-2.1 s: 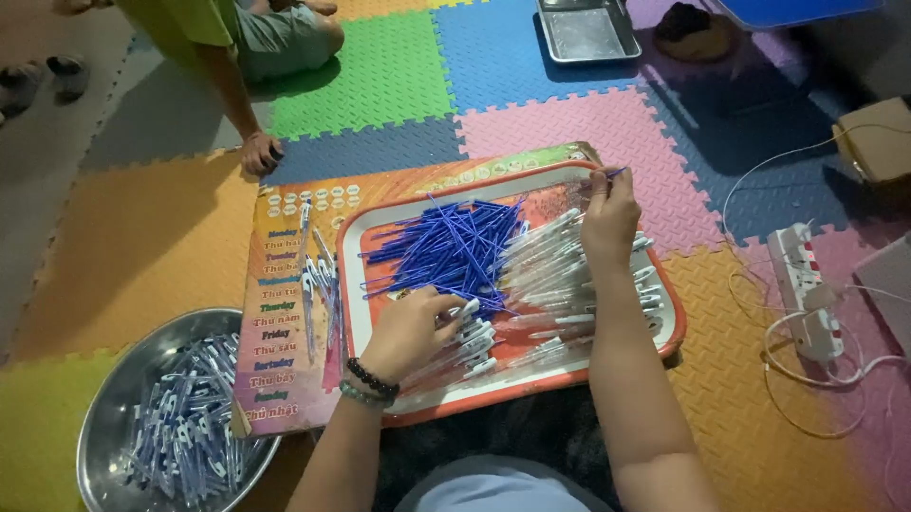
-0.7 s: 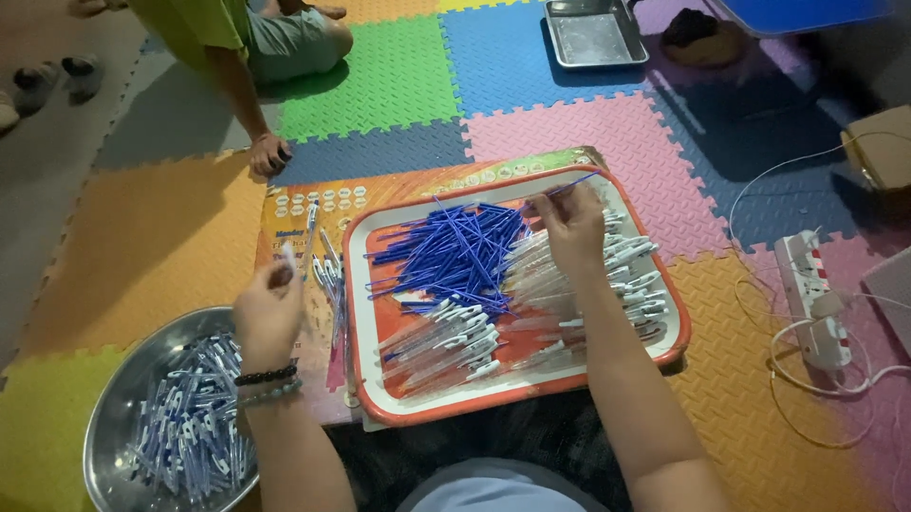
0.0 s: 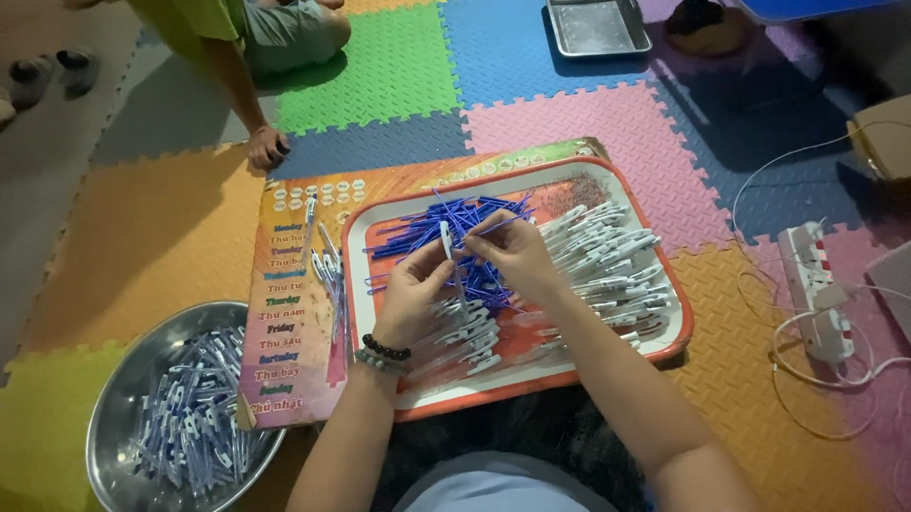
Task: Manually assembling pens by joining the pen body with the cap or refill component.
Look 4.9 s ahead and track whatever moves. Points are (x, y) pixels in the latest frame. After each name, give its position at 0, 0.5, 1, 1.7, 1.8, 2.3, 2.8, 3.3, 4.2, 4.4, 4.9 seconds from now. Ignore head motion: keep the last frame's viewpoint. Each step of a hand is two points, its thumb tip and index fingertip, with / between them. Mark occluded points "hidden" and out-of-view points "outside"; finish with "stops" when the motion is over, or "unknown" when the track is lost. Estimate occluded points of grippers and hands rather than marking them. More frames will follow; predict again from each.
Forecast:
blue pen refill: (491, 229) (490, 232) (490, 235) (471, 263) (465, 267) (492, 234) (499, 231) (501, 238) (509, 229) (496, 239) (473, 255)
clear pen with white clip: (451, 256) (452, 258) (454, 261) (438, 267) (434, 266) (448, 260) (454, 284) (459, 288) (452, 296) (451, 293) (421, 281)
left hand: (452, 264)/(450, 238) (449, 264)/(446, 237) (449, 263)/(446, 239) (443, 259)/(438, 239) (436, 257)/(431, 237) (448, 262)/(447, 235) (452, 277)/(457, 252) (461, 285)/(465, 256) (454, 284)/(462, 252) (451, 277)/(460, 252) (430, 259)/(442, 256)
right hand: (467, 241)/(473, 232) (462, 247)/(468, 240) (462, 251)/(469, 243) (444, 255)/(444, 251) (441, 257)/(442, 255) (464, 239)/(469, 237) (478, 246)/(470, 224) (472, 239)/(471, 241) (481, 226)/(484, 208) (483, 226)/(471, 230) (466, 255)/(457, 251)

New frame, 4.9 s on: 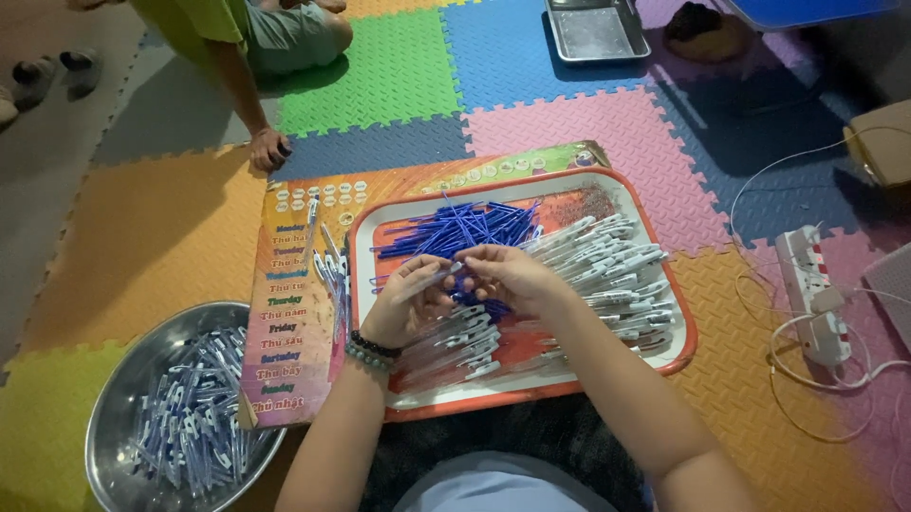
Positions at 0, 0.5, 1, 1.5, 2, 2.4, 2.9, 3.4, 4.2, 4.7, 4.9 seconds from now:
blue pen refill: (477, 259) (474, 255) (478, 251) (607, 188) (613, 190) (631, 193) (630, 181) (605, 183) (487, 234) (493, 239) (493, 239)
clear pen with white clip: (424, 284) (422, 294) (411, 283) (442, 297) (460, 318) hidden hidden hidden hidden hidden hidden
clear pen with white clip: hidden hidden hidden hidden hidden hidden (323, 275) (308, 274) (453, 258) stops
left hand: (433, 263)/(446, 260) (433, 268)/(442, 264) (425, 261)/(434, 261) (455, 293)/(463, 253) (467, 326)/(476, 307) (375, 272)/(377, 256) (331, 288)/(321, 286) (315, 278)/(303, 274) (458, 270)/(445, 236) stops
right hand: (469, 259)/(461, 255) (470, 257)/(461, 254) (496, 233)/(489, 239) (595, 184)/(608, 182) (598, 194)/(605, 192) (623, 188)/(629, 189) (614, 181)/(603, 190) (578, 188)/(582, 186) (468, 246)/(476, 237) stops

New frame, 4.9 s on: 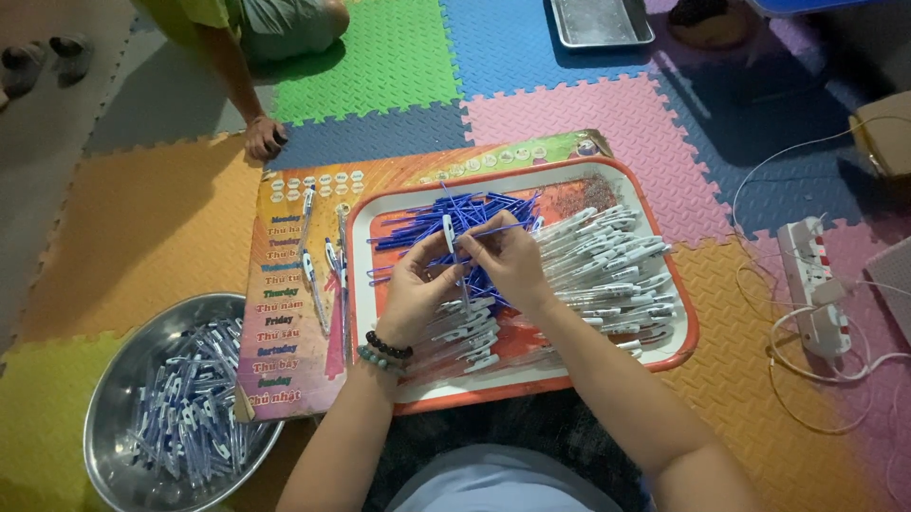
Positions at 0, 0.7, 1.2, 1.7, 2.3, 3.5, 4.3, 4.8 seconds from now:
clear pen with white clip: (455, 256) (455, 256) (455, 256) (455, 258) (457, 260) (458, 261) (454, 261) (470, 277)
left hand: (461, 266)/(447, 230) (462, 265)/(444, 231) (459, 266)/(444, 231) (458, 268)/(444, 236) (464, 271)/(449, 229) (465, 273)/(446, 229) (459, 270)/(447, 229) (477, 292)/(472, 249)
right hand: (462, 239)/(476, 235) (460, 244)/(472, 239) (458, 243)/(471, 239) (461, 246)/(471, 241) (468, 241)/(473, 236) (461, 248)/(468, 244) (479, 271)/(478, 218) (483, 230)/(485, 238)

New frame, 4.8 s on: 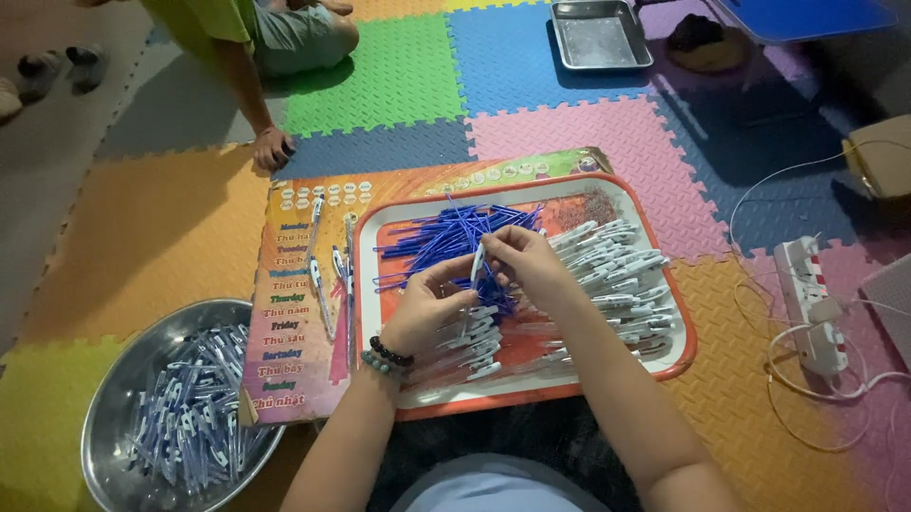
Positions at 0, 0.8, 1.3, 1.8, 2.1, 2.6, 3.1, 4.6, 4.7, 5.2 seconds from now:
blue pen refill: (507, 238) (529, 214) (526, 214) (498, 246) (493, 251) (490, 249) (493, 237) (632, 185) (624, 180) (574, 196)
clear pen with white clip: (473, 283) (475, 290) (466, 289) (468, 295) (459, 286) (439, 276) (435, 277) hidden hidden hidden
clear pen with white clip: (320, 297) (320, 297) (320, 297) (320, 297) (320, 297) (320, 297) (320, 297) (323, 287) (321, 288) (393, 239)
left hand: (480, 297)/(475, 256) (481, 308)/(484, 264) (471, 296)/(472, 253) (473, 291)/(465, 240) (458, 271)/(460, 239) (429, 254)/(446, 265) (432, 262)/(440, 267) (326, 279)/(319, 274) (330, 286)/(314, 284) (393, 245)/(388, 214)
right hand: (486, 237)/(488, 245) (520, 208)/(508, 211) (516, 210)/(505, 214) (488, 240)/(476, 248) (482, 242)/(477, 252) (485, 243)/(477, 242) (490, 234)/(479, 232) (613, 188)/(608, 190) (604, 185)/(602, 186) (539, 203)/(546, 202)

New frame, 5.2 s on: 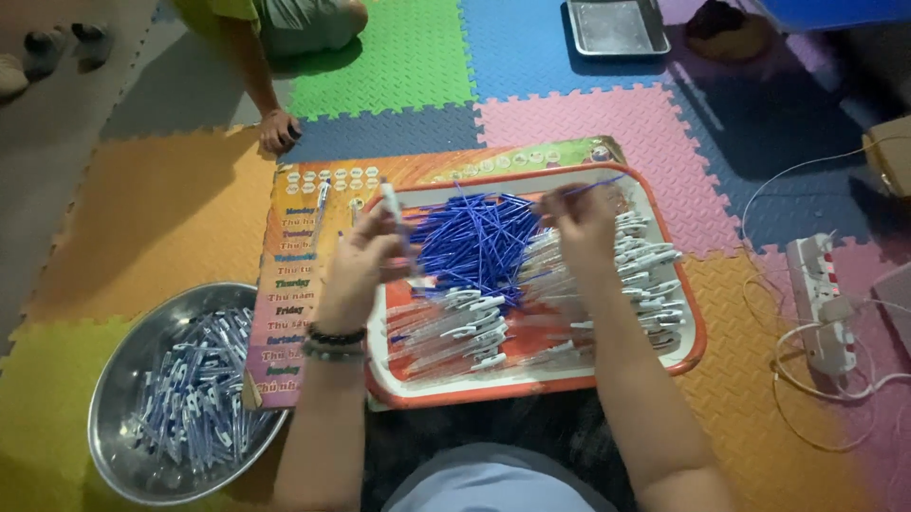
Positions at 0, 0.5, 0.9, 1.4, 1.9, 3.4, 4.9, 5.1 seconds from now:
blue pen refill: (587, 188) (526, 211) (513, 227) (510, 234) (508, 241) (491, 245) (496, 260) (511, 253)
clear pen with white clip: (400, 228) (466, 248) (467, 252) stops
left hand: (399, 235)/(395, 202) (470, 255)/(468, 229) (468, 258)/(463, 227) stops
right hand: (550, 194)/(558, 194) (495, 223)/(501, 221) (484, 235)/(495, 230) (477, 245)/(490, 241) (475, 244)/(485, 243) (467, 250)/(474, 245) (472, 247)/(478, 251) (474, 246)/(482, 246)

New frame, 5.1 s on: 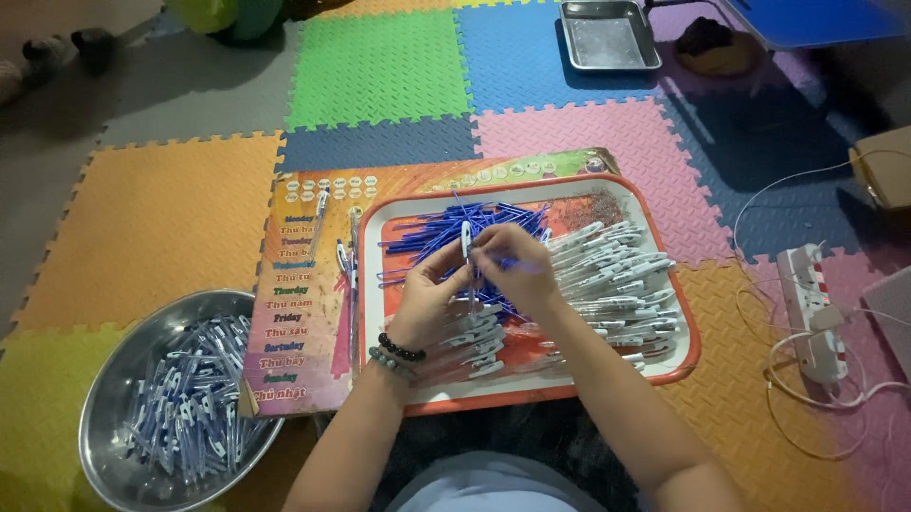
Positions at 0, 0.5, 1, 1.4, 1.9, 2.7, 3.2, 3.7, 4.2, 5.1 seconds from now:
blue pen refill: (510, 260) (537, 234) (540, 230) (512, 228) (502, 242) (502, 247) (503, 252) (500, 256) (501, 251) (523, 234)
clear pen with white clip: (470, 262) (480, 275) (479, 271) (468, 265) (470, 270) (468, 272) (470, 272) (467, 269) (471, 275) (477, 281)
left hand: (474, 267)/(464, 238) (483, 284)/(481, 254) (480, 280)/(480, 253) (471, 275)/(464, 240) (476, 277)/(461, 228) (479, 278)/(459, 219) (483, 277)/(460, 220) (479, 275)/(456, 215) (478, 284)/(459, 221) (478, 288)/(481, 256)
right hand: (473, 253)/(482, 253) (498, 227)/(498, 235) (498, 228)/(495, 230) (487, 241)/(490, 232) (474, 258)/(481, 248) (471, 262)/(480, 253) (472, 265)/(480, 259) (469, 263)/(475, 260) (477, 263)/(501, 208) (503, 224)/(505, 232)

